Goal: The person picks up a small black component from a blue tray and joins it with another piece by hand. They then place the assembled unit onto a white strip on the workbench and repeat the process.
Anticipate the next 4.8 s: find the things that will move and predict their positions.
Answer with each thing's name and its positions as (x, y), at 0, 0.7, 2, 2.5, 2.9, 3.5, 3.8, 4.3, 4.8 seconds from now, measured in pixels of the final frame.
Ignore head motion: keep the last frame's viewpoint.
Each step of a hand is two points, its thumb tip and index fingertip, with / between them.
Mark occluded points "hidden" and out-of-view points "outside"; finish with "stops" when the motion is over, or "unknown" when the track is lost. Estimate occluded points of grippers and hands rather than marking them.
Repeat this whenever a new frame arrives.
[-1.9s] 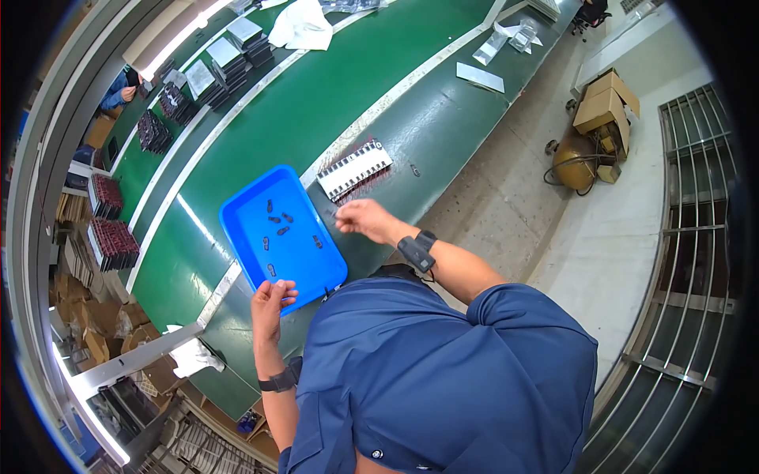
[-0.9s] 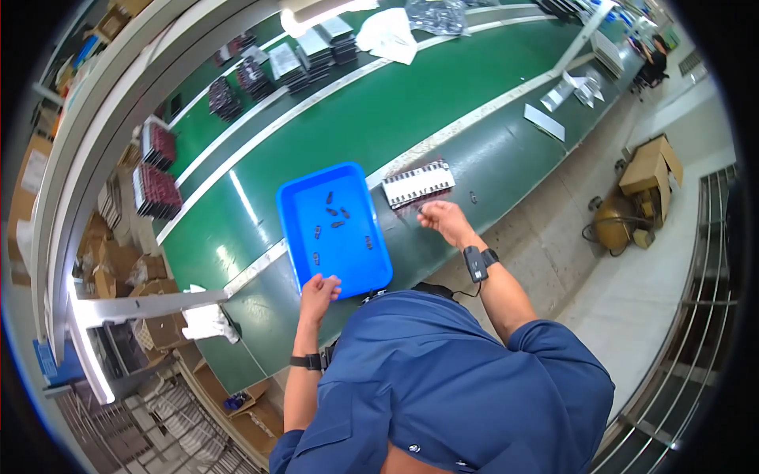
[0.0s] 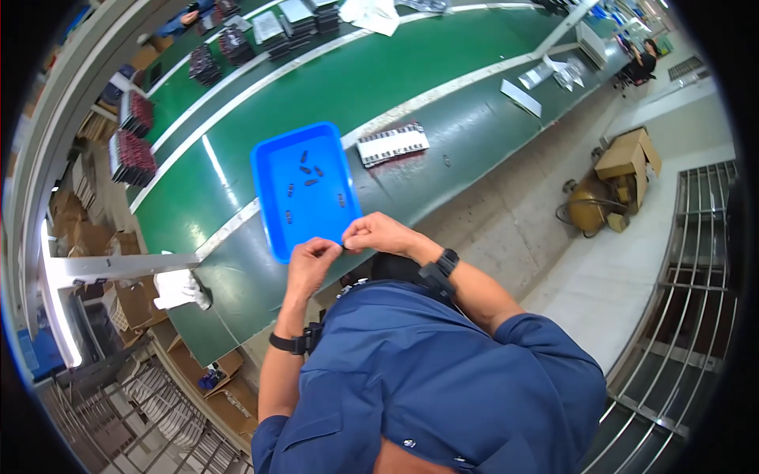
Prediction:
small black component with thin wires: (343, 245) (438, 148) hidden hidden hidden hidden hidden hidden hidden
left hand: (339, 246)/(338, 248) (359, 206)/(357, 212) (347, 223)/(343, 227) (335, 214)/(332, 219) (332, 217)/(328, 220) (332, 215)/(329, 218) (329, 215)/(328, 220) (337, 192)/(334, 198) (340, 195)/(334, 198)
right hand: (349, 241)/(347, 242) (439, 148)/(437, 148) (412, 161)/(414, 161) (352, 198)/(355, 196) (346, 196)/(348, 197) (348, 191)/(350, 192) (339, 200)/(340, 202) (341, 204)/(348, 194) (378, 152)/(378, 149)

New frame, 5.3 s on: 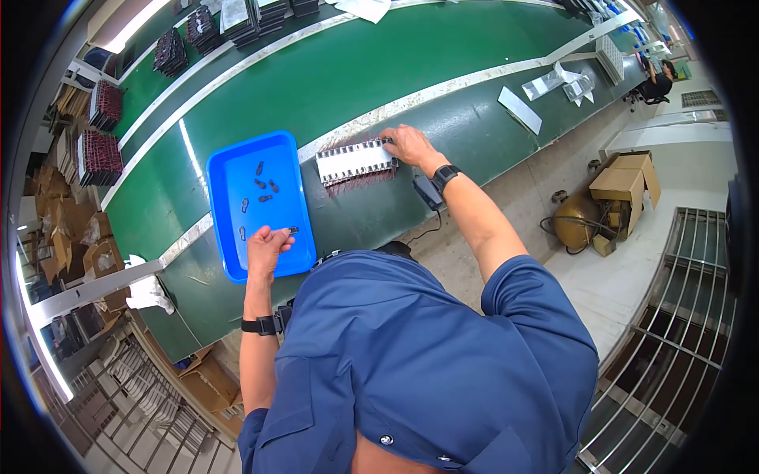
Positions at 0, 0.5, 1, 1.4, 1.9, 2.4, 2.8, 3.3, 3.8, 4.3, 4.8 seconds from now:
small black plastic housing: (293, 230) (294, 223) (296, 226) (299, 233) (291, 232) (294, 217) (297, 214) (300, 215) (297, 215) (300, 219) (299, 222)
small black component with thin wires: (387, 141) (387, 132) hidden hidden hidden (320, 196) (302, 205) (305, 215) (306, 205) (302, 218) (300, 223)
left hand: (286, 230)/(281, 232) (286, 226)/(280, 229) (290, 225)/(285, 226) (292, 233)/(285, 234) (284, 229)/(279, 234) (283, 219)/(281, 224) (285, 215)/(282, 221) (287, 219)/(287, 221) (286, 217)/(284, 219) (293, 220)/(292, 226) (293, 221)/(293, 224)
right hand: (387, 144)/(385, 136) (388, 138)/(385, 133) (392, 132)/(392, 131) (396, 139)/(395, 135) (375, 137)/(375, 133) (325, 193)/(318, 192) (305, 199)/(303, 199) (311, 211)/(308, 212) (311, 202)/(307, 203) (307, 216)/(306, 214) (304, 221)/(303, 218)

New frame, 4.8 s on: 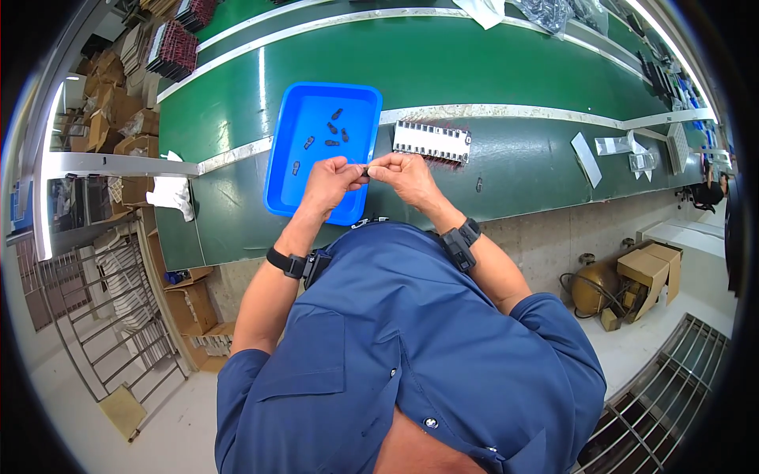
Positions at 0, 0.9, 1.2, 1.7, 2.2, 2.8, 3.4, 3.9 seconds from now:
left hand: (361, 167)/(359, 170) (359, 163)/(365, 168) (359, 163)/(365, 169) (360, 163)/(364, 167) (366, 158)/(368, 162) (361, 154)/(366, 156) stops
right hand: (373, 171)/(371, 169) (376, 168)/(374, 166) (376, 168)/(375, 167) (376, 166)/(374, 164) (375, 161)/(379, 162) (376, 157)/(372, 163) stops

